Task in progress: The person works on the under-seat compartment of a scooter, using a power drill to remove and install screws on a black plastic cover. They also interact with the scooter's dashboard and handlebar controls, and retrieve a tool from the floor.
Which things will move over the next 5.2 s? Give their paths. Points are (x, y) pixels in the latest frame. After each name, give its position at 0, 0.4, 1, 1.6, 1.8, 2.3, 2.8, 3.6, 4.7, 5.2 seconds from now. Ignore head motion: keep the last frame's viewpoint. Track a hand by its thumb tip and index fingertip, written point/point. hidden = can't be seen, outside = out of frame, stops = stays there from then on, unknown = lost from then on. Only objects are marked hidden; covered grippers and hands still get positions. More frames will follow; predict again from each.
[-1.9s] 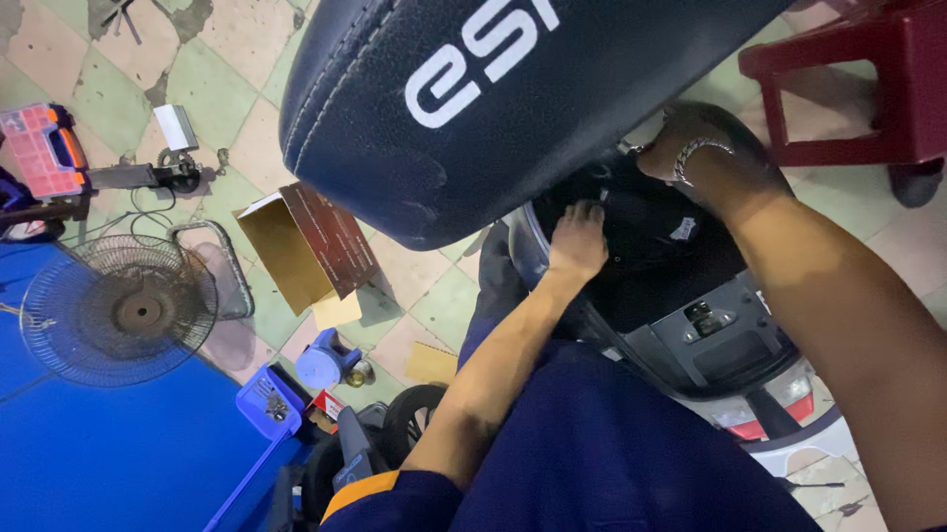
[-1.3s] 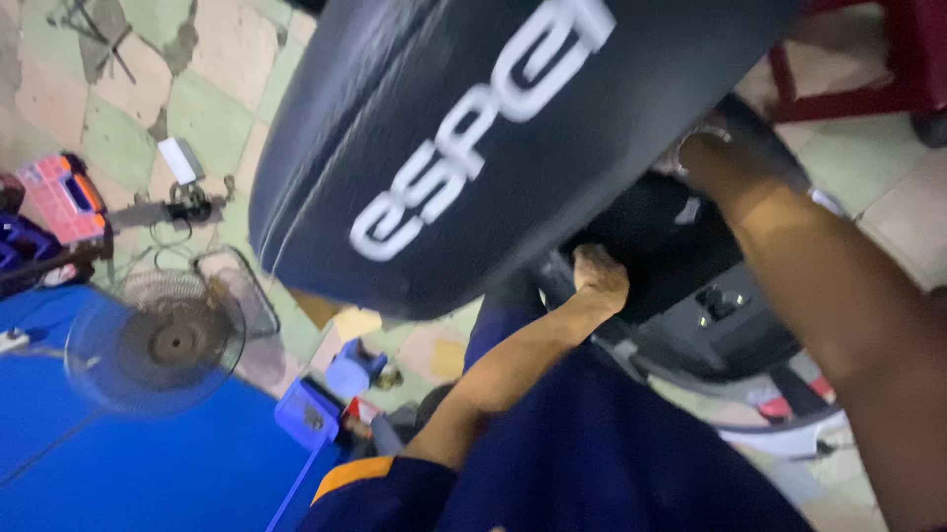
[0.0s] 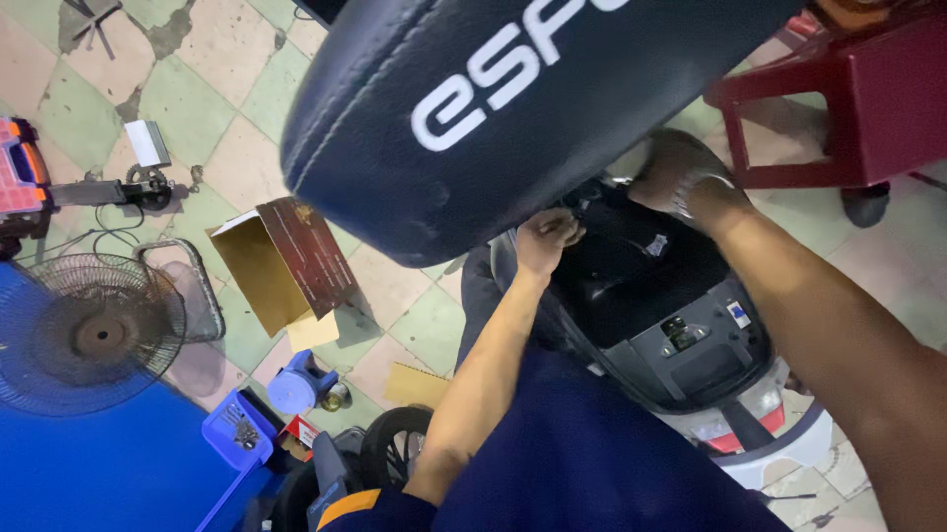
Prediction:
red and black cordless drill: (629, 160) (667, 260) (678, 271) (604, 229) (589, 218) (574, 208) (536, 208) hidden (657, 411) (665, 463)
left hand: (573, 219)/(573, 210) (548, 195)/(565, 191) (544, 199)/(557, 195) (535, 202)/(546, 197) (551, 212)/(542, 200) (574, 249)/(572, 239) (556, 268)/(543, 268) (562, 273)/(552, 267) (537, 284)/(527, 283) (536, 290)/(540, 284)
right hand: (641, 188)/(647, 160) (645, 294)/(663, 257) (644, 308)/(642, 293) (589, 261)/(592, 257) (576, 246)/(583, 247) (573, 228)/(590, 212) (552, 212)/(563, 191) (554, 189)/(559, 170) (617, 402)/(625, 395) (618, 453)/(627, 438)

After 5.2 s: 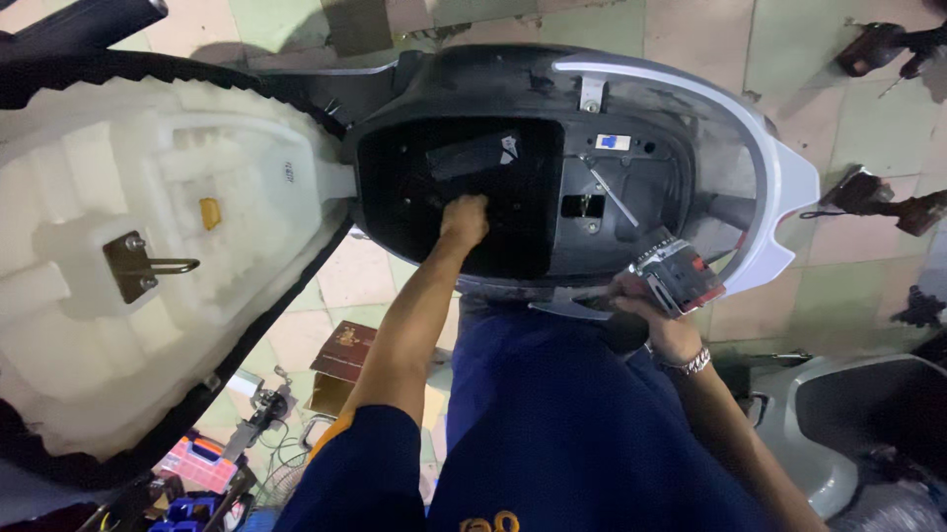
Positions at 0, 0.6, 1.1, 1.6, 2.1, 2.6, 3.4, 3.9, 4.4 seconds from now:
red and black cordless drill: (673, 276) (681, 291) (668, 287) (674, 286) (666, 284) (660, 282) (655, 289) stops
small silver bolt: hidden hidden (505, 224) (505, 224) (527, 227) (562, 226) hidden hidden hidden
left hand: (479, 218)/(482, 209) (485, 223)/(480, 220) (500, 220)/(495, 212) (497, 212)/(496, 210) (516, 220)/(526, 216) (561, 229)/(557, 219) (557, 235)/(554, 227) (560, 229)/(546, 230) (562, 231)/(544, 228)
right hand: (621, 306)/(618, 286) (630, 316)/(627, 297) (619, 313)/(612, 291) (624, 315)/(619, 299) (620, 309)/(613, 288) (614, 311)/(608, 291) (610, 316)/(609, 300) stops

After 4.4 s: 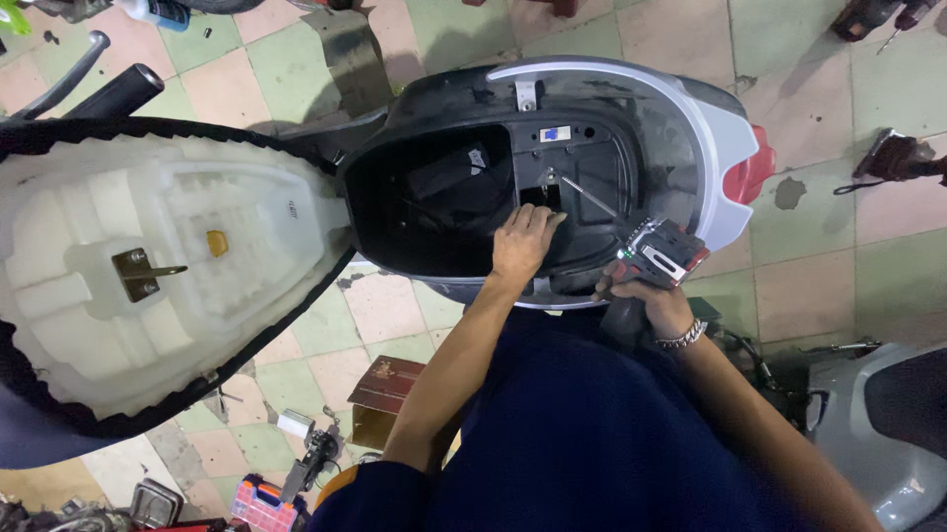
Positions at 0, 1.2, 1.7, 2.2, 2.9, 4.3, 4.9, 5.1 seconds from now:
red and black cordless drill: (658, 256) (658, 255) (659, 250) (663, 252) (659, 246) (669, 256) (460, 332) (441, 335)
left hand: (562, 216)/(545, 216) (560, 226)/(552, 207) (550, 218)/(556, 207) (539, 180)/(537, 174) (540, 181)/(538, 169) (555, 252)/(551, 235) (479, 385)/(497, 380) (454, 343)/(462, 352)
right hand: (617, 289)/(614, 275) (616, 290)/(612, 273) (618, 286)/(614, 270) (623, 289)/(613, 268) (619, 284)/(607, 264) (623, 286)/(612, 256) (472, 332)/(473, 333) (477, 338)/(481, 338)

